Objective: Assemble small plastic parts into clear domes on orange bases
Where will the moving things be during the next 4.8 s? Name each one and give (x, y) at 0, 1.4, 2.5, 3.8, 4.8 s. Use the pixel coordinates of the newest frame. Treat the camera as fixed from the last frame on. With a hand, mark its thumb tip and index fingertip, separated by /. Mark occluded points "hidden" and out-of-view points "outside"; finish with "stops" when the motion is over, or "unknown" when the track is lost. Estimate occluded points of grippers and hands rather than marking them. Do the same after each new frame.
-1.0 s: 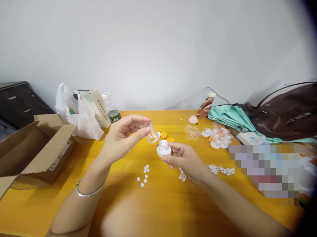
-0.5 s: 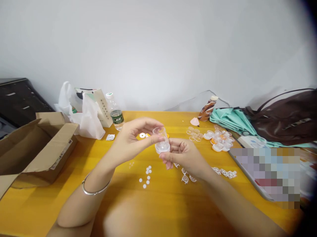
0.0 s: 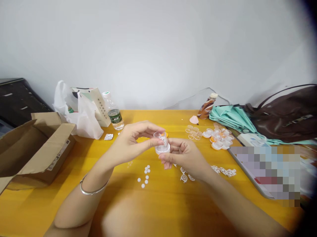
left hand: (162, 141)/(165, 133) (161, 143)/(165, 117) (161, 136)/(171, 122) (163, 149)/(167, 140) (168, 147)/(172, 142)
right hand: (159, 156)/(158, 150) (161, 154)/(161, 152) (163, 151)/(162, 149) (166, 148)/(161, 153) (170, 144)/(160, 154)

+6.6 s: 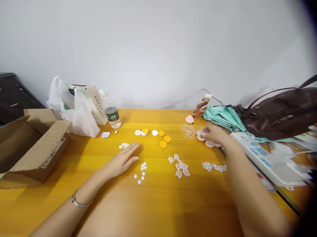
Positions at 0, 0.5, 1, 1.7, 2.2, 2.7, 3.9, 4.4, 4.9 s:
small white wheel with peg: hidden hidden hidden (121, 146) (156, 159) stops
right hand: (201, 135)/(203, 132) (201, 136)/(201, 132) (187, 131)/(185, 127) (180, 128)/(179, 125) (166, 152)/(163, 150) (170, 155)/(169, 158) (175, 149)/(178, 155) stops

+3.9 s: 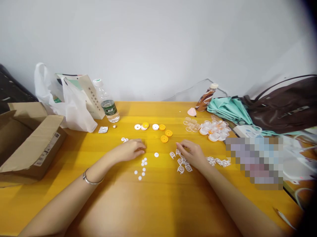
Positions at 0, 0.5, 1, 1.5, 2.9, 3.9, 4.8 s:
orange round base: (146, 125) (146, 125) (146, 125) (146, 124) (157, 154) stops
left hand: (144, 151)/(147, 151) (144, 151)/(147, 153) (144, 152)/(147, 153) (148, 127)/(148, 122) (152, 148)/(153, 142) (129, 153)/(129, 156) (156, 152)/(157, 153)
right hand: (177, 144)/(180, 151) (177, 144)/(180, 151) (179, 144)/(180, 150) (179, 144)/(181, 152) (178, 145)/(183, 153) (167, 158)/(167, 161) (162, 167)/(155, 158)

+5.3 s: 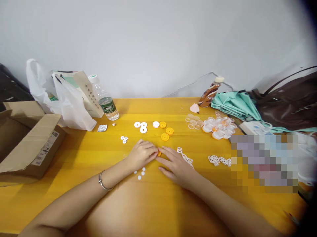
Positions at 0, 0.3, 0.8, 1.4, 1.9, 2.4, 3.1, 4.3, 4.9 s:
left hand: (158, 152)/(157, 153) (157, 153)/(158, 152) (153, 159)/(157, 156) stops
right hand: (162, 166)/(156, 158) (162, 166)/(155, 157) (163, 167)/(155, 157) (167, 164)/(160, 154) stops

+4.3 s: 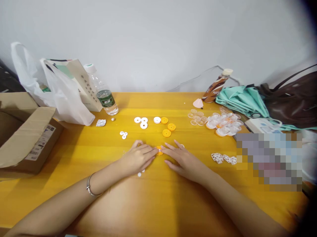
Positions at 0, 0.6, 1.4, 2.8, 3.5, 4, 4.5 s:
left hand: (154, 157)/(160, 151) (153, 156)/(159, 150) (152, 156)/(158, 151) (144, 154)/(148, 157) (146, 156)/(149, 160) (147, 157)/(149, 159) (148, 152)/(149, 154)
right hand: (168, 161)/(160, 151) (169, 160)/(159, 150) (170, 158)/(158, 151) (161, 153)/(159, 146) (161, 155)/(158, 146) stops

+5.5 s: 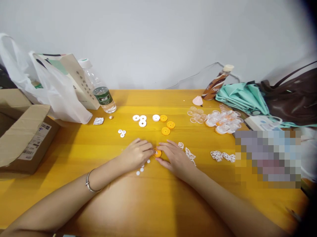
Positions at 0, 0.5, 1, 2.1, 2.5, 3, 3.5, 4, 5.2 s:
tiny white plastic piece: (155, 152) (155, 153) (155, 153) (154, 154) (154, 155) (161, 154) (161, 153) (157, 158) (157, 160)
left hand: (152, 154)/(154, 153) (151, 157)/(154, 155) (150, 157)/(155, 154) (148, 163)/(150, 162) (151, 158)/(154, 160) (158, 153)/(156, 152) (157, 161)/(160, 153) (155, 160)/(162, 151) (154, 159)/(161, 155)
right hand: (160, 156)/(157, 151) (159, 156)/(156, 152) (158, 157)/(155, 153) (156, 163)/(155, 151) (159, 162)/(159, 156) (164, 154)/(161, 153) (165, 154)/(162, 155) (162, 161)/(159, 163) (160, 161)/(161, 165)

